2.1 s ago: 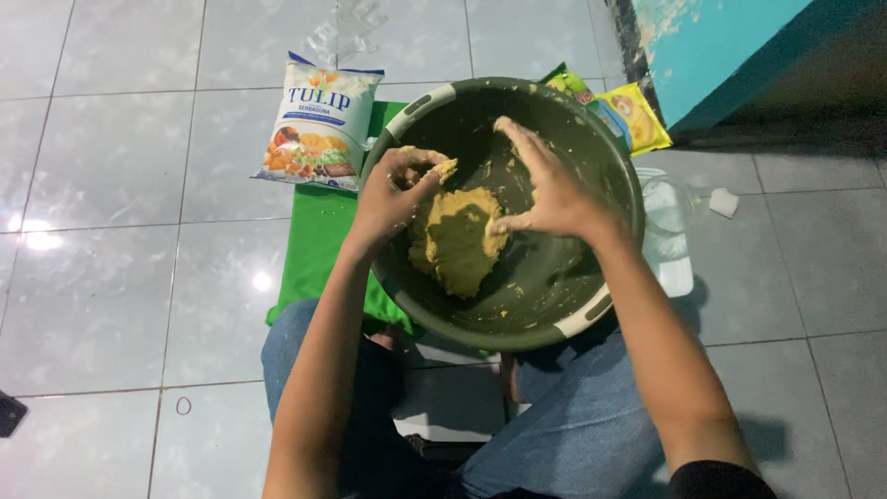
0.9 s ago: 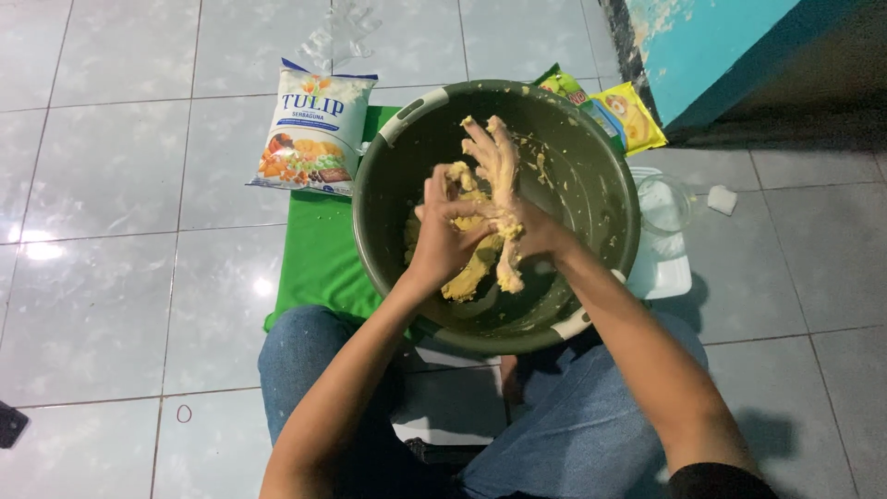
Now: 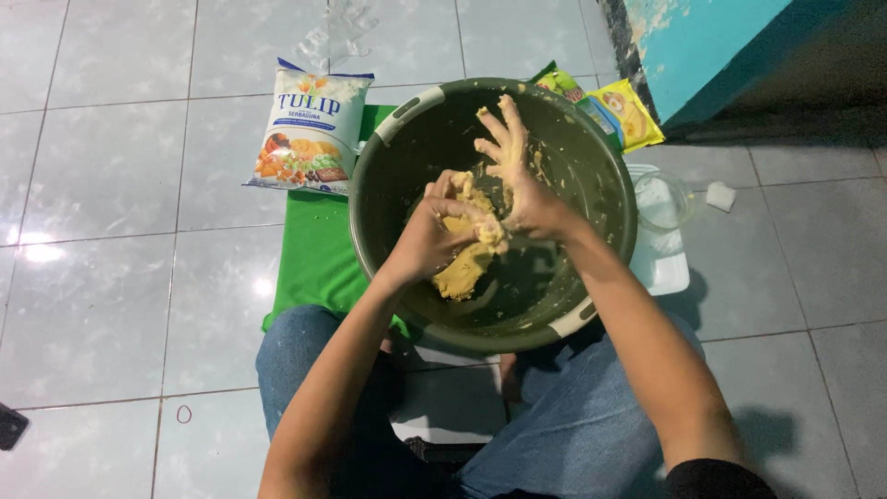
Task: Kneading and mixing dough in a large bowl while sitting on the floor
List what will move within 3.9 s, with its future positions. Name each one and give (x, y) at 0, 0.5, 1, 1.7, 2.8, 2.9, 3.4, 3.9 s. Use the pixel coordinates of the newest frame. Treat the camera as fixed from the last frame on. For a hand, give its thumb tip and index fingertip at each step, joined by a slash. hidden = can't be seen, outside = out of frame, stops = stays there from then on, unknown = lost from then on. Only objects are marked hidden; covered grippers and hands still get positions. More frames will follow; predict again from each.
yellow dough lump: (460, 252) (460, 252) (460, 252) (460, 252) (443, 245) (444, 246) (441, 244) (460, 247)
left hand: (497, 230)/(495, 221) (480, 223)/(480, 220) (470, 214)/(469, 223) (472, 201)/(472, 215) (386, 142)/(401, 135) (387, 140)/(401, 133) (385, 140)/(398, 132) (454, 186)/(448, 165)
right hand: (476, 244)/(510, 100) (489, 195)/(474, 135) (557, 202)/(456, 186) (545, 197)/(463, 199) (474, 250)/(479, 214) (469, 211)/(472, 174) (440, 238)/(449, 190) (617, 142)/(533, 100)

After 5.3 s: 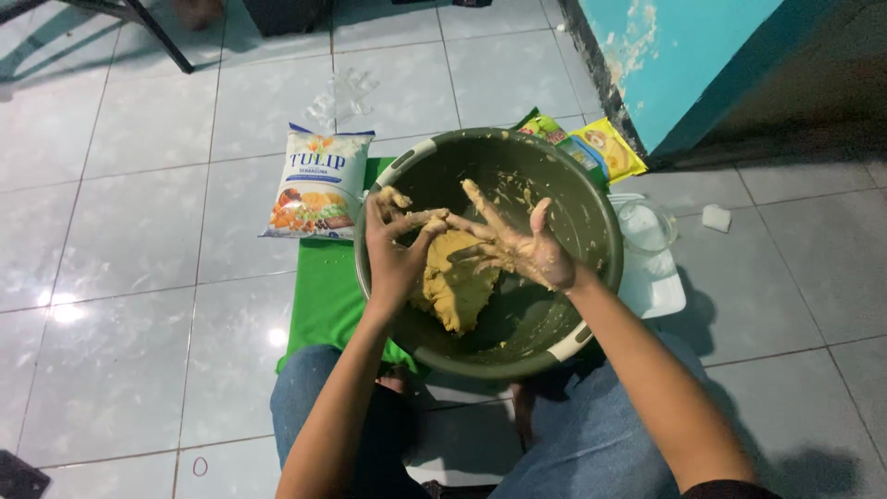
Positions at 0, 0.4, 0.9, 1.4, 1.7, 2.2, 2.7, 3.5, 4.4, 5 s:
left hand: (445, 224)/(440, 218) (485, 243)/(466, 237) (490, 234)/(475, 229) (460, 220)/(453, 211) (455, 217)/(449, 208) (463, 231)/(469, 224) (447, 249)/(444, 239) (473, 265)/(471, 248) (419, 207)/(419, 207) (379, 186)/(379, 173)
right hand: (557, 206)/(468, 191) (519, 253)/(470, 197) (465, 302)/(481, 244) (464, 316)/(456, 217) (470, 309)/(455, 209) (531, 306)/(463, 248) (552, 261)/(465, 268) (531, 289)/(450, 252) (486, 300)/(464, 275) (449, 277)/(433, 229)

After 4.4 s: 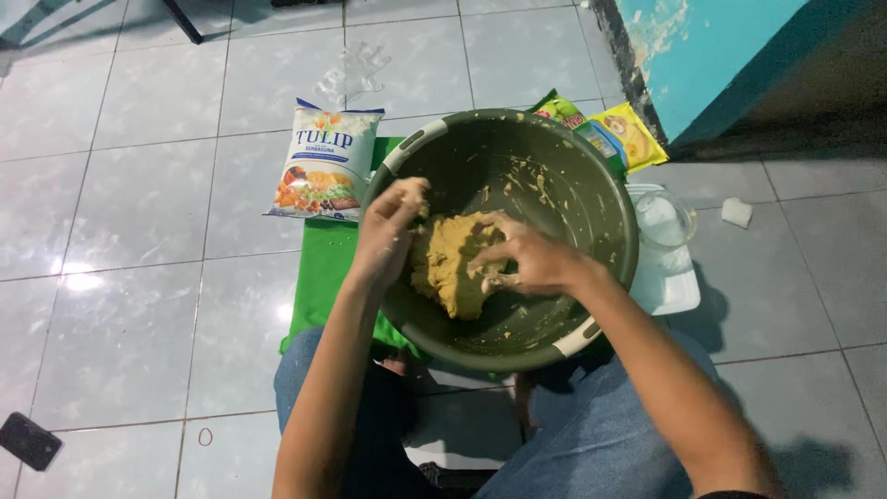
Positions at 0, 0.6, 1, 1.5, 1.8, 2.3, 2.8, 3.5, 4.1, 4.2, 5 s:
left hand: (427, 193)/(427, 193) (386, 170)/(387, 156) (383, 171)/(383, 155) (383, 171)/(385, 157) (381, 171)/(381, 155) (372, 174)/(371, 158) (378, 181)/(380, 165) (445, 215)/(447, 198) (461, 232)/(452, 214) (466, 235)/(453, 216) (462, 223)/(452, 207)
right hand: (493, 292)/(471, 265) (455, 266)/(441, 216) (469, 293)/(469, 247) (444, 226)/(444, 167) (434, 226)/(425, 167) (485, 303)/(492, 274) (443, 277)/(444, 238) (592, 157)/(452, 195) (511, 262)/(454, 220) (491, 278)/(461, 212) (447, 301)/(440, 178)

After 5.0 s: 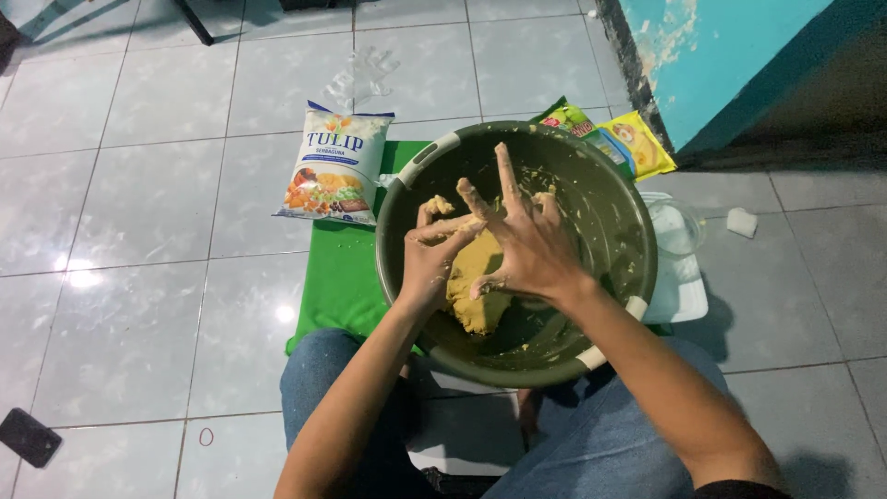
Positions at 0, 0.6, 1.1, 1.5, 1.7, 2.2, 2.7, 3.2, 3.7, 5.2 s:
left hand: (481, 226)/(471, 210) (459, 218)/(450, 206) (461, 236)/(457, 220) (491, 254)/(491, 234) (471, 255)/(470, 243) (430, 198)/(439, 216) (388, 173)/(419, 165) (360, 178)/(393, 173) (353, 180)/(392, 175) (352, 184)/(387, 180)
right hand: (465, 303)/(462, 181) (474, 304)/(453, 210) (505, 301)/(471, 224) (511, 308)/(461, 237) (503, 319)/(460, 227) (499, 291)/(476, 229) (465, 278)/(476, 212) (469, 304)/(470, 250) (463, 280)/(458, 218) (464, 288)/(454, 238)

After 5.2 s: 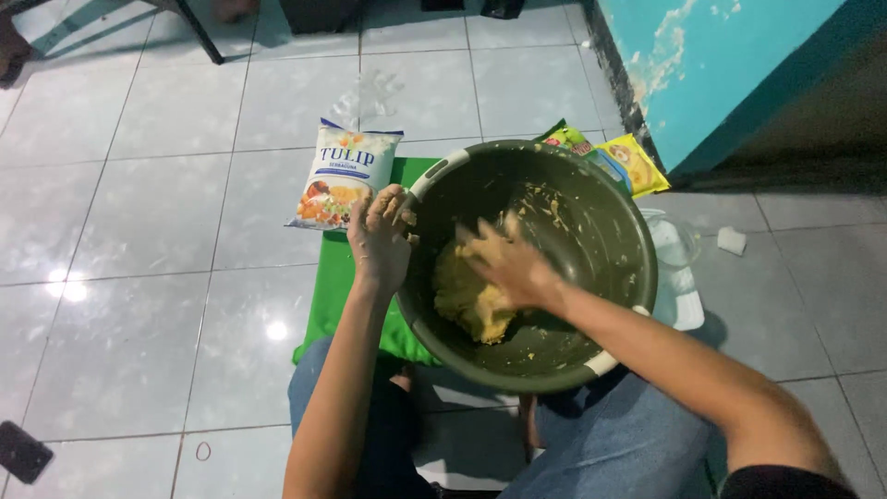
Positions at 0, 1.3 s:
left hand: (368, 194)/(400, 191) (463, 226)/(459, 215)
right hand: (472, 296)/(462, 247) (493, 270)/(477, 231)

